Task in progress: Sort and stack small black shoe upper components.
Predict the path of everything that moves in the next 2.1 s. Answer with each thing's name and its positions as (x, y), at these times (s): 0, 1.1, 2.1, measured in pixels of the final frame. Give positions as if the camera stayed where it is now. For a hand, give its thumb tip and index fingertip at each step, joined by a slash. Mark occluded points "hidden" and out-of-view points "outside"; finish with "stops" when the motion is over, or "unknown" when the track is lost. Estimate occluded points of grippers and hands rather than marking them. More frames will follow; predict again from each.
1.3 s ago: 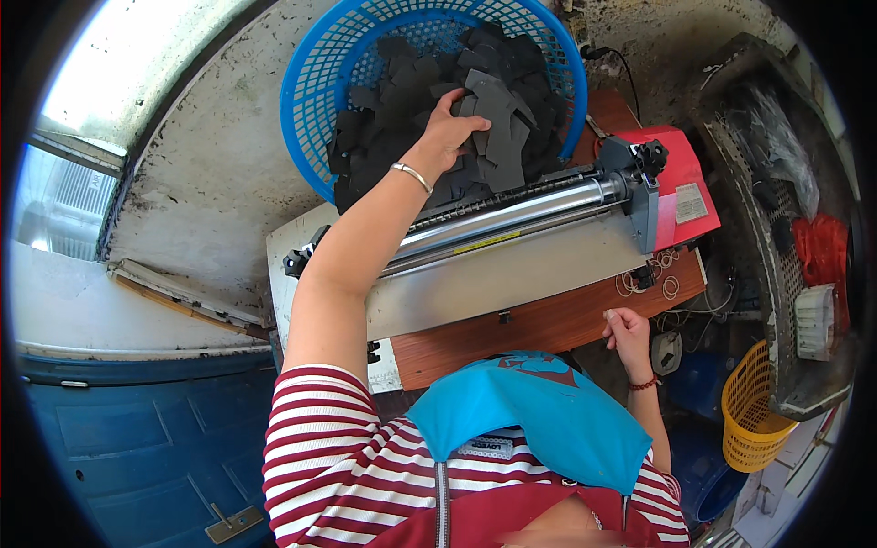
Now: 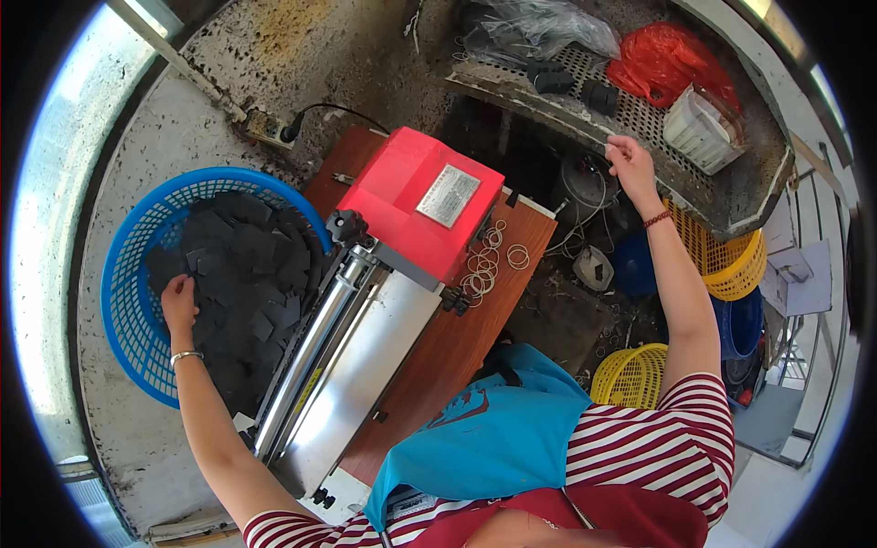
banded bundle of black shoe pieces: (599, 97) (585, 128) (369, 446)
left hand: (192, 286)/(181, 279) (361, 302)/(351, 261) (405, 461)/(322, 418)
right hand: (604, 149)/(605, 145) (582, 152)/(591, 105) (388, 467)/(347, 435)

